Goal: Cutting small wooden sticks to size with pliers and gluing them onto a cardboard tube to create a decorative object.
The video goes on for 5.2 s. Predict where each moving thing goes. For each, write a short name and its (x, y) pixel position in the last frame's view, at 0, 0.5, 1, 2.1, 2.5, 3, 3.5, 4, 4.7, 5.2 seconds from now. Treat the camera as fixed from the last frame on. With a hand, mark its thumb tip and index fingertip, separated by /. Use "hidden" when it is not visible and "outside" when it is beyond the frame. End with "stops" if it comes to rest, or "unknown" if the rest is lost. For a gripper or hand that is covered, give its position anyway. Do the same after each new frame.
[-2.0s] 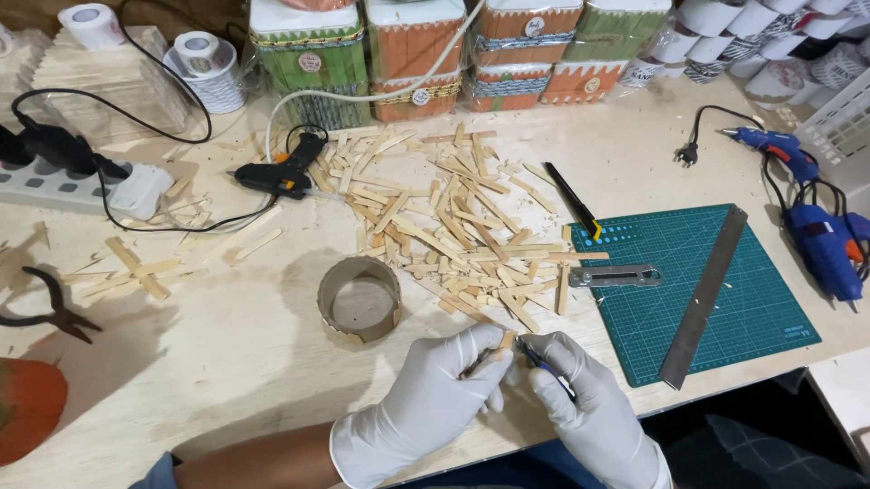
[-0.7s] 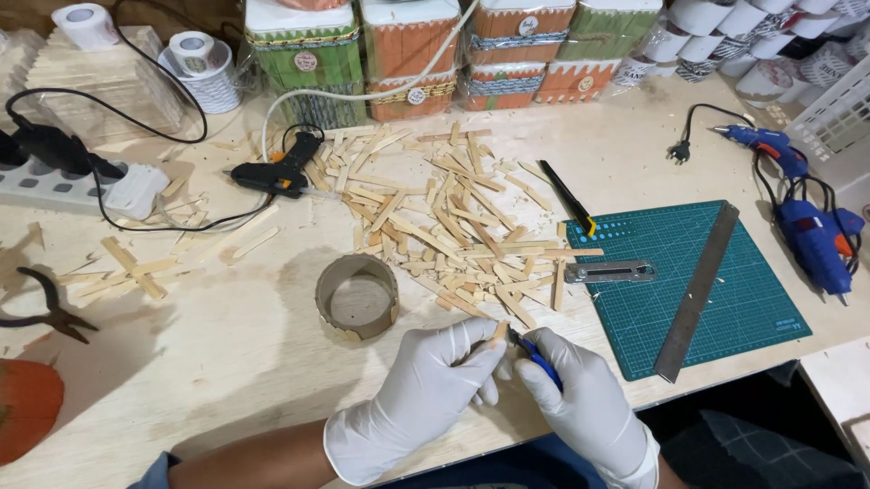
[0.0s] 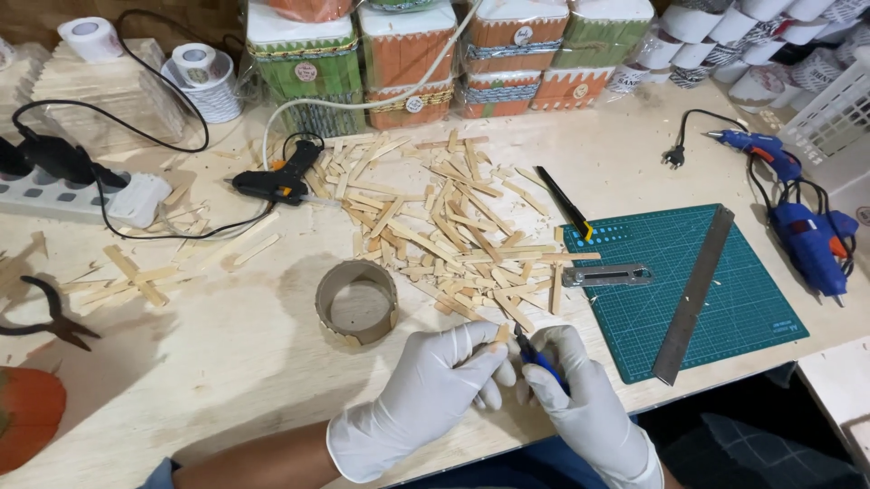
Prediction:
blue-handled cutting pliers: (533, 356) (537, 362) (539, 359) (549, 333) (546, 315) (542, 376) (538, 377) (538, 376) (538, 364) (561, 362)
small flat wooden stick: (500, 336) (503, 341) (504, 342) (503, 352) (507, 338) (509, 347) (506, 350) (507, 353) (508, 350) (511, 361)
left hand: (504, 347)/(511, 365) (509, 352)/(508, 375) (509, 353)/(513, 367) (504, 362)/(515, 373) (512, 353)/(521, 355) (511, 358)/(513, 364) (507, 359)/(511, 372) (513, 363)/(514, 369) (512, 360)/(516, 366) (505, 376)/(506, 374)
right hand: (527, 369)/(531, 353) (531, 377)/(532, 355) (529, 372)/(534, 341) (514, 347)/(510, 338) (526, 338)/(517, 308) (537, 387)/(527, 367) (527, 384)/(525, 353) (526, 380)/(525, 372) (535, 378)/(532, 365) (532, 379)/(546, 350)

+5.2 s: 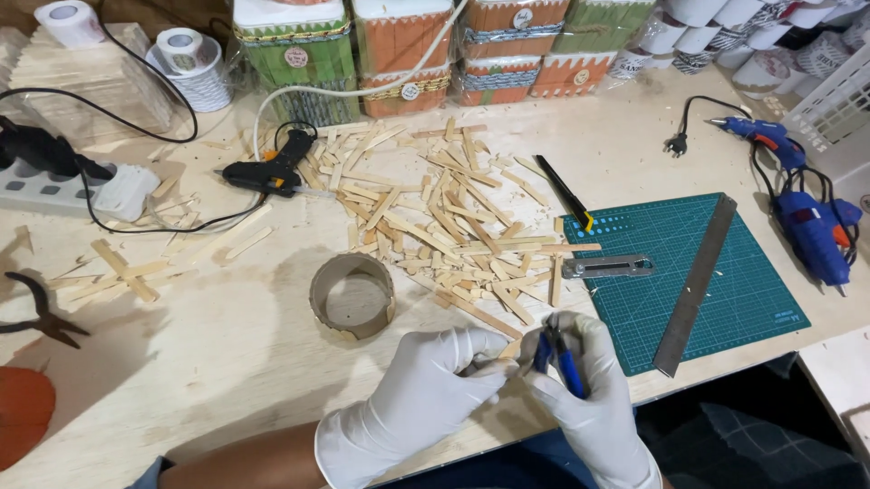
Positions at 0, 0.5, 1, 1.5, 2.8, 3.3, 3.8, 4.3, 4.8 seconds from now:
blue-handled cutting pliers: (557, 353) (582, 322) (585, 329) (545, 354) (551, 375) (570, 347) (571, 353) (551, 377) (548, 389)
small flat wooden stick: (507, 352) (509, 356) (523, 371) (510, 339) (517, 356) (519, 359) (529, 371) (515, 354) (518, 363)
left hand: (500, 367)/(502, 366) (502, 370)/(500, 384) (517, 378)/(525, 373) (501, 354)/(504, 344) (511, 377)/(512, 347) (509, 378)/(493, 376) (519, 386)/(526, 384) (514, 374)/(510, 354) (517, 380)/(515, 360)
right hand: (528, 370)/(543, 340) (541, 338)/(546, 322) (538, 347)/(548, 324) (542, 367)/(540, 359) (537, 379)/(524, 361) (556, 355)/(540, 368) (535, 367)/(531, 363) (542, 388)/(550, 382) (539, 395)/(538, 370)

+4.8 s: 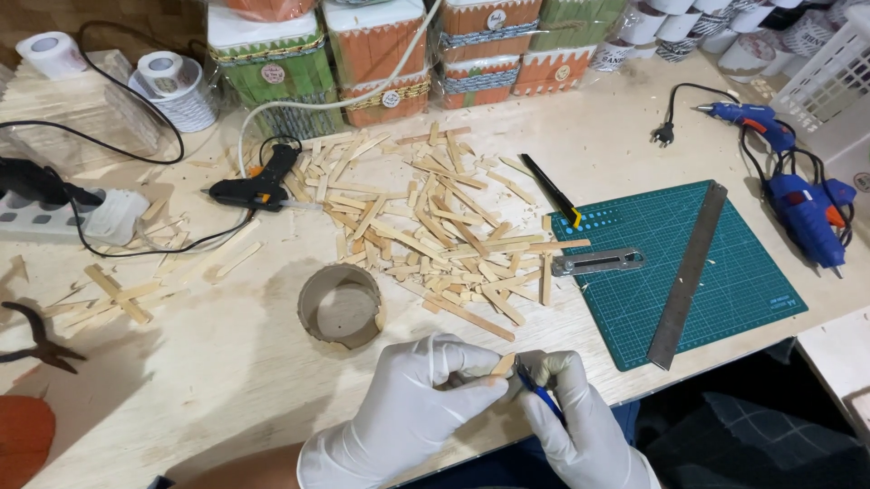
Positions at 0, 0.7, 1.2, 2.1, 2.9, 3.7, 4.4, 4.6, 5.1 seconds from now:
blue-handled cutting pliers: (537, 390) (534, 390) (535, 392) (577, 323) (554, 354) (519, 343) (576, 316) (543, 295) (521, 228)
small flat wooden stick: hidden hidden hidden hidden hidden hidden (517, 286) (487, 266) (452, 228)
left hand: (501, 384)/(499, 364) (500, 389)/(499, 371) (503, 390)/(498, 374) (495, 383)/(483, 385) (456, 360)/(466, 332) (411, 360)/(427, 350) (516, 306)/(534, 290) (493, 277)/(514, 275) (462, 236)/(476, 229)
right hand: (527, 397)/(527, 372) (524, 394)/(531, 386) (519, 398)/(517, 371) (548, 325)/(533, 341) (515, 367)/(528, 360) (490, 365)/(503, 337) (529, 318)/(541, 310) (533, 297)/(528, 281) (514, 233)/(492, 221)

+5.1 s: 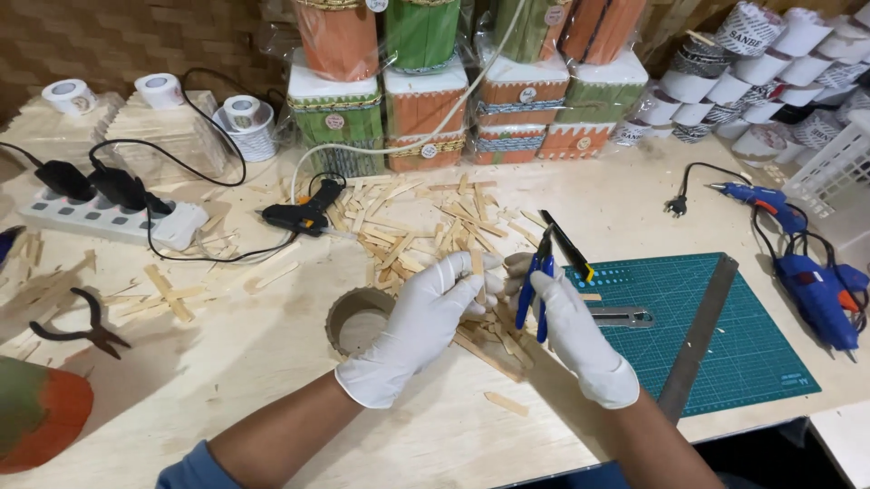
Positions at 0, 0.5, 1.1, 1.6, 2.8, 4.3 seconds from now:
blue-handled cutting pliers: (538, 273) (524, 283) (511, 289) (507, 295) (531, 295) (514, 303)
small flat wooden stick: (477, 265) (482, 266) (479, 269) (480, 272) (484, 285) (487, 281)
left hand: (486, 273)/(498, 268) (482, 279)/(494, 275) (477, 284)/(480, 263) (479, 289)/(481, 264) (494, 300)/(478, 304) (482, 297)/(490, 291)
right hand: (532, 277)/(513, 264) (521, 293)/(515, 270) (505, 297)/(506, 295) (495, 299)/(501, 296) (482, 313)/(495, 305) (515, 307)/(502, 295)

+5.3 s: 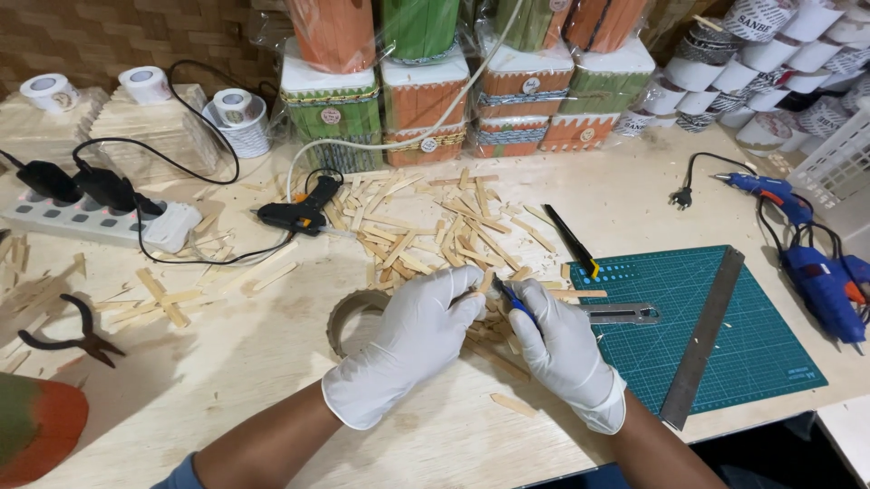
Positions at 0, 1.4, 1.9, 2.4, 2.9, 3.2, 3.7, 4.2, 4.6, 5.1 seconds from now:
blue-handled cutting pliers: (515, 302) (515, 297) (507, 299) (510, 301) (513, 304) (517, 308) (543, 280) (550, 287) (520, 300) (513, 306)
small flat wooden stick: (485, 283) (486, 282) (483, 282) (482, 284) (484, 288) (489, 292) (495, 311) (507, 325) (491, 278) (490, 280)
left hand: (480, 297)/(486, 295) (481, 301)/(485, 305) (478, 303)/(486, 304) (476, 304)/(484, 292) (479, 307)/(484, 308) (481, 310)/(486, 311) (488, 331)/(492, 336) (519, 322)/(515, 332) (492, 293)/(493, 287) (490, 293)/(491, 294)
right hand: (516, 311)/(510, 300) (514, 304)/(516, 291) (517, 309)/(519, 303) (514, 310)/(519, 306) (510, 315)/(510, 305) (515, 314)/(510, 321) (501, 302)/(506, 299) (509, 307)/(512, 292) (518, 319)/(521, 307) (515, 321)/(511, 304)

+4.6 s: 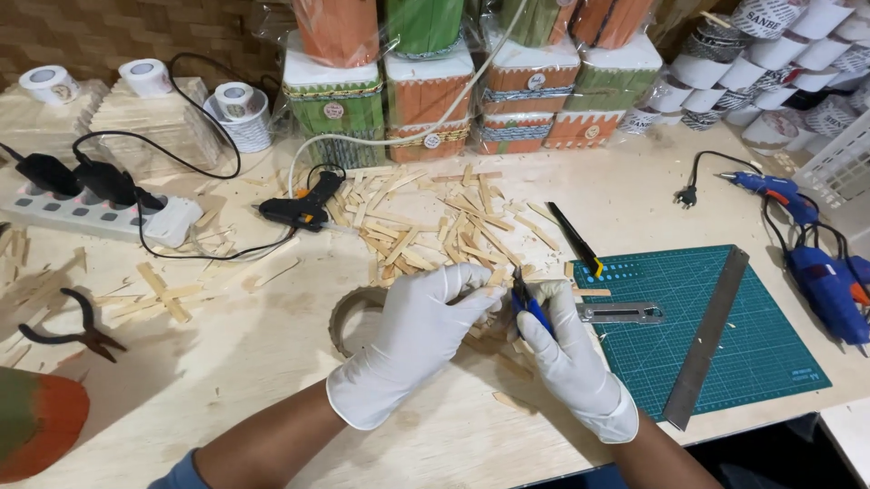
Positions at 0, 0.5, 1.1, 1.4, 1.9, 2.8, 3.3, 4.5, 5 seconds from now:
small flat wooden stick: (496, 277) (495, 279) (497, 285) (498, 285) (496, 283) (499, 289) (501, 292) (498, 287) (507, 296)
right hand: (523, 319)/(526, 306) (520, 320)/(516, 303) (517, 319)/(508, 297) (522, 321)/(511, 327) (519, 320)/(510, 304) (516, 320)/(524, 323) (518, 314)/(517, 320) (517, 313)/(519, 303) (522, 312)/(519, 325)

